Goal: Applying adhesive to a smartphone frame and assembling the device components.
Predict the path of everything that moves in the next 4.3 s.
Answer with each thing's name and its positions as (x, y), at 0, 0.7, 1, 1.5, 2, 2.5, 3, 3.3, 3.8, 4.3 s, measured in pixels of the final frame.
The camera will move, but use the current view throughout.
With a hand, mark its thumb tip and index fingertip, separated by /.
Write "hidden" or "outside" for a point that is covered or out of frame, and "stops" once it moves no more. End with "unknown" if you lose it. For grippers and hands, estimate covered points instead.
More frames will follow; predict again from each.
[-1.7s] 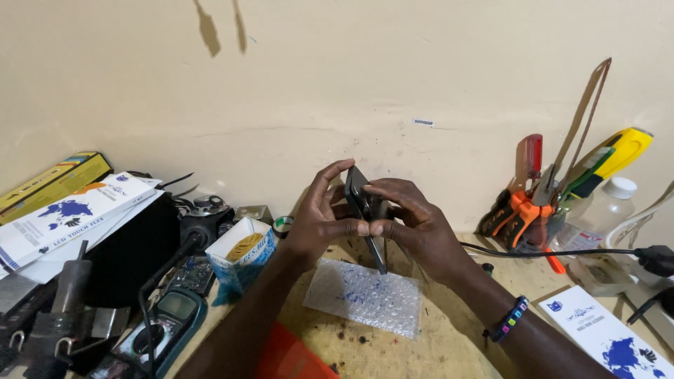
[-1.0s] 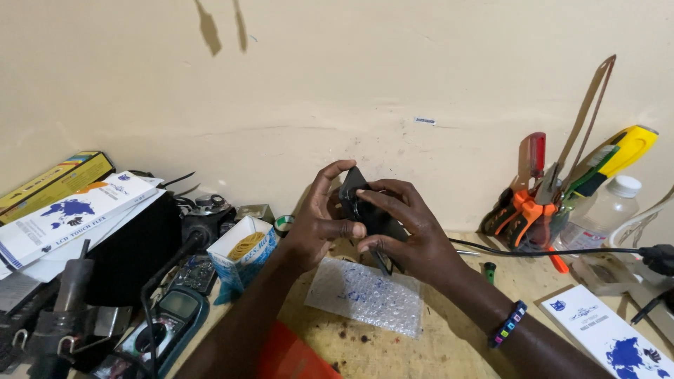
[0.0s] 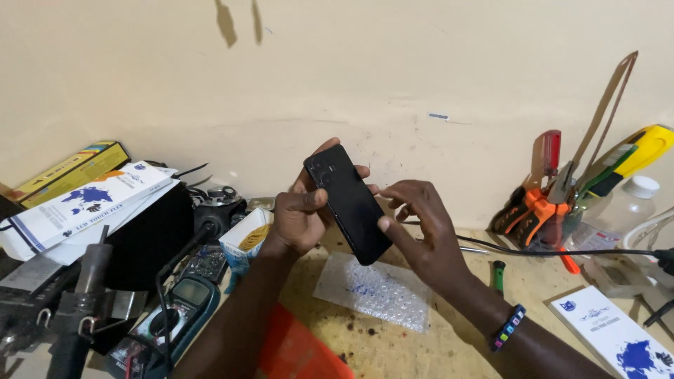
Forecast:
smartphone body with battery: (347, 205) (352, 211) (354, 207) (368, 245) (385, 245) (379, 244) (360, 231) stops
dark phone back cover: (349, 204) (355, 211) (356, 207) (372, 245) (387, 245) (380, 244) (362, 231) stops
left hand: (327, 199)/(336, 138) (338, 214)/(349, 148) (345, 212)/(349, 145) (370, 251)/(387, 174) (391, 240)/(400, 182) (382, 231)/(398, 175) (335, 200)/(371, 157) (337, 180)/(365, 156) (361, 190)/(364, 172) (353, 183)/(353, 167)
right hand: (382, 223)/(382, 193) (342, 261)/(348, 205) (343, 258)/(353, 204) (384, 218)/(383, 188) (383, 227)/(394, 203) (389, 228)/(384, 204) (378, 210)/(366, 208) (365, 230)/(365, 222) (364, 237)/(364, 225) (373, 230)/(369, 216)

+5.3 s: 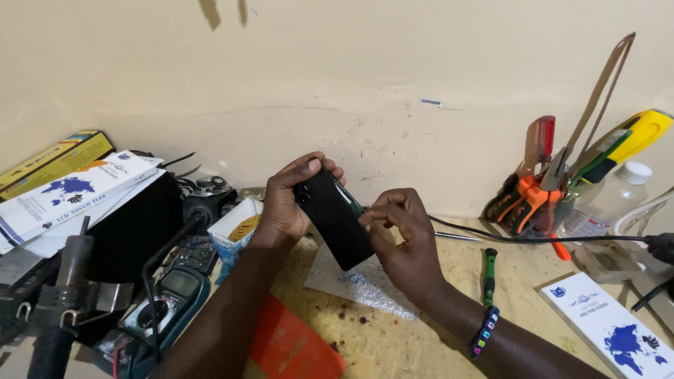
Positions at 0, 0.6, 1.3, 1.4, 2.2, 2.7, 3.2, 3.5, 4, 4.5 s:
smartphone body with battery: (334, 216) (335, 215) (334, 212) (335, 212) (335, 224) (287, 178) (325, 198) (337, 205) (336, 204) (349, 220)
dark phone back cover: (334, 216) (335, 215) (336, 210) (338, 209) (350, 203) (387, 192) (386, 276) stops
left hand: (319, 166)/(322, 155) (317, 166)/(321, 154) (324, 161)/(328, 154) (326, 160)/(330, 156) (314, 152)/(345, 162) (236, 135)/(282, 127) (284, 146)/(333, 145) (308, 153)/(350, 154) (307, 153)/(345, 153) (327, 158)/(361, 174)
right hand: (367, 224)/(364, 219) (362, 221)/(359, 212) (340, 234)/(361, 201) (334, 248)/(360, 199) (339, 243)/(372, 198) (397, 229)/(411, 187) (368, 204)/(367, 191) (366, 214)/(367, 206) (389, 189)/(385, 203) (474, 186)/(476, 187)

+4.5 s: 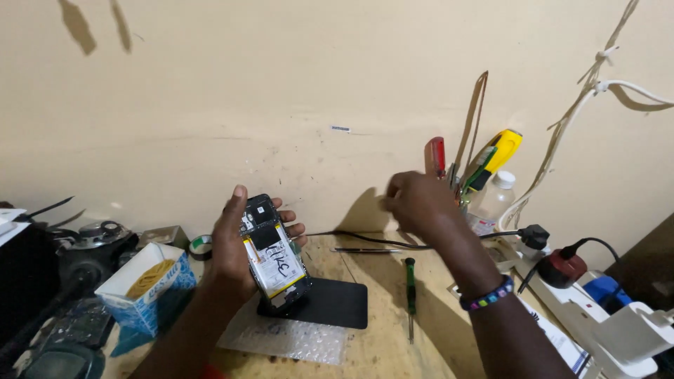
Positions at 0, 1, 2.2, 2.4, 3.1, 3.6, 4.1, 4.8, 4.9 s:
smartphone body with battery: (272, 253) (256, 246) (266, 255) (266, 256) (216, 226) (225, 228) (228, 229) stops
small metal scissors: hidden (316, 197) (303, 234) (301, 235) (296, 239) (286, 242) stops
left hand: (241, 191)/(280, 203) (211, 182)/(266, 191) (242, 190)/(280, 209) (247, 194)/(278, 210) (156, 181)/(213, 182) (160, 185)/(215, 182) (161, 187)/(217, 182) (167, 186)/(222, 182) (172, 186)/(225, 181)
right hand: (388, 204)/(390, 204) (331, 208)/(343, 210) (323, 235)/(310, 234) (320, 241)/(307, 241) (313, 252)/(294, 232) (304, 257)/(288, 237) (304, 255)/(286, 239) (300, 252)/(287, 240) (298, 253)/(285, 239)

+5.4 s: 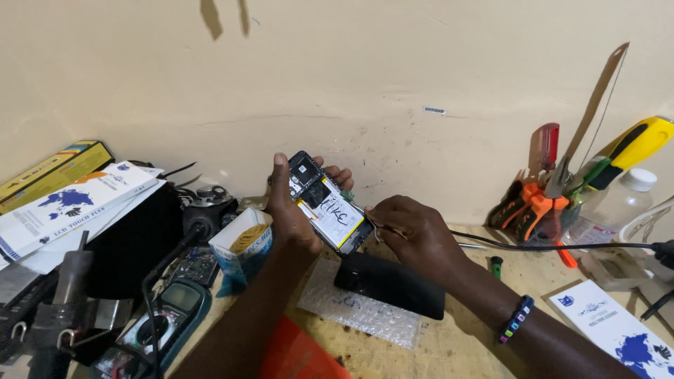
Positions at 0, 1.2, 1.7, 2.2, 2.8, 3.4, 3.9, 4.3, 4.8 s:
smartphone body with battery: (324, 204) (330, 206) (325, 207) (336, 212) (319, 202) (314, 200) (299, 194) (333, 220) (347, 223)
dark phone back cover: (390, 285) (390, 285) (390, 285) (390, 285) (390, 285) (384, 284) (409, 221) (373, 212) (349, 221)
small metal scissors: (371, 220) (371, 214) (391, 197) (364, 231) hidden hidden hidden hidden (439, 252)
left hand: (279, 157)/(320, 158) (284, 159)/(328, 161) (280, 154)/(333, 159) (300, 157)/(349, 165) (275, 149)/(324, 154) (271, 148)/(317, 153) (249, 152)/(295, 149) (289, 160)/(349, 165) (299, 170)/(364, 178)
right hand: (378, 230)/(369, 216) (381, 217)/(367, 200) (401, 216)/(390, 204) (375, 230)/(361, 213) (421, 234)/(414, 231) (387, 305)/(390, 267) (412, 246)/(411, 208) (363, 236)/(378, 190) (338, 246)/(354, 195)

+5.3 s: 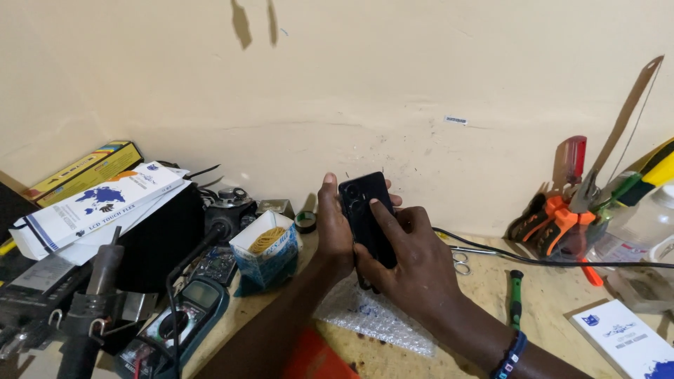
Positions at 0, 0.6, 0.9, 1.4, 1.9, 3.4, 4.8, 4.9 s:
smartphone body with battery: (370, 230) (375, 232) (371, 233) (388, 248) (391, 256) (373, 239) (348, 209) (349, 208)
dark phone back cover: (372, 227) (377, 230) (372, 233) (388, 247) (392, 256) (375, 239) (348, 209) (349, 209)
left hand: (329, 177)/(389, 183) (353, 180)/(395, 183) (378, 198)/(397, 181) (399, 223)/(405, 203) (408, 225)/(419, 198) (389, 201)/(384, 194) (370, 206)/(369, 160) (370, 209)/(369, 162)
right hand: (357, 251)/(374, 201) (358, 250)/(377, 198) (384, 231)/(381, 202) (375, 199)/(372, 190) (387, 208)/(385, 204) (391, 204)/(395, 187) (375, 225)/(363, 213) (377, 226)/(364, 214)

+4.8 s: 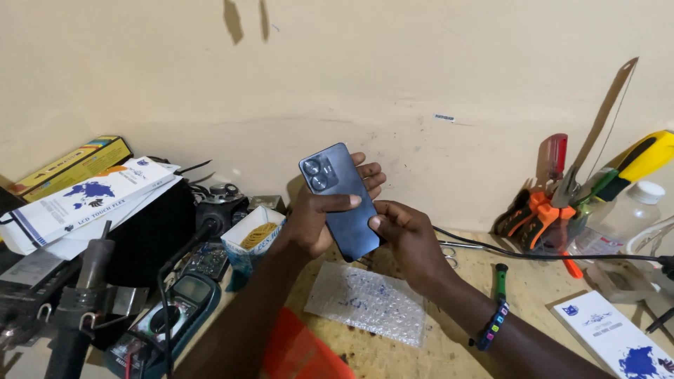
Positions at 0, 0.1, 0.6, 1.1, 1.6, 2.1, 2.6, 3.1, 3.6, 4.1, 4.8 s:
smartphone body with battery: (340, 203) (341, 203) (342, 204) (348, 207) (341, 205) (333, 200) stops
dark phone back cover: (340, 203) (341, 203) (342, 204) (348, 207) (341, 205) (333, 200) stops
small metal scissors: (449, 257) (449, 257) (449, 257) (449, 257) (449, 257) (449, 257) (424, 227) (401, 198) (394, 203) (378, 218) (384, 217)
left hand: (362, 201)/(361, 156) (362, 204)/(362, 157) (361, 206)/(364, 159) (368, 211)/(373, 164) (358, 207)/(363, 161) (349, 201)/(352, 154) (346, 203)/(349, 156) (346, 198)/(347, 154) (342, 197)/(339, 152) stops
right hand: (367, 220)/(355, 208) (368, 220)/(356, 208) (375, 208)/(372, 207) (385, 206)/(381, 214) (389, 199)/(385, 205) (419, 221)/(410, 219) (408, 241)/(421, 236) (393, 203)/(384, 195) (398, 223)/(380, 196) (386, 242)/(373, 212) (394, 234)/(380, 208)

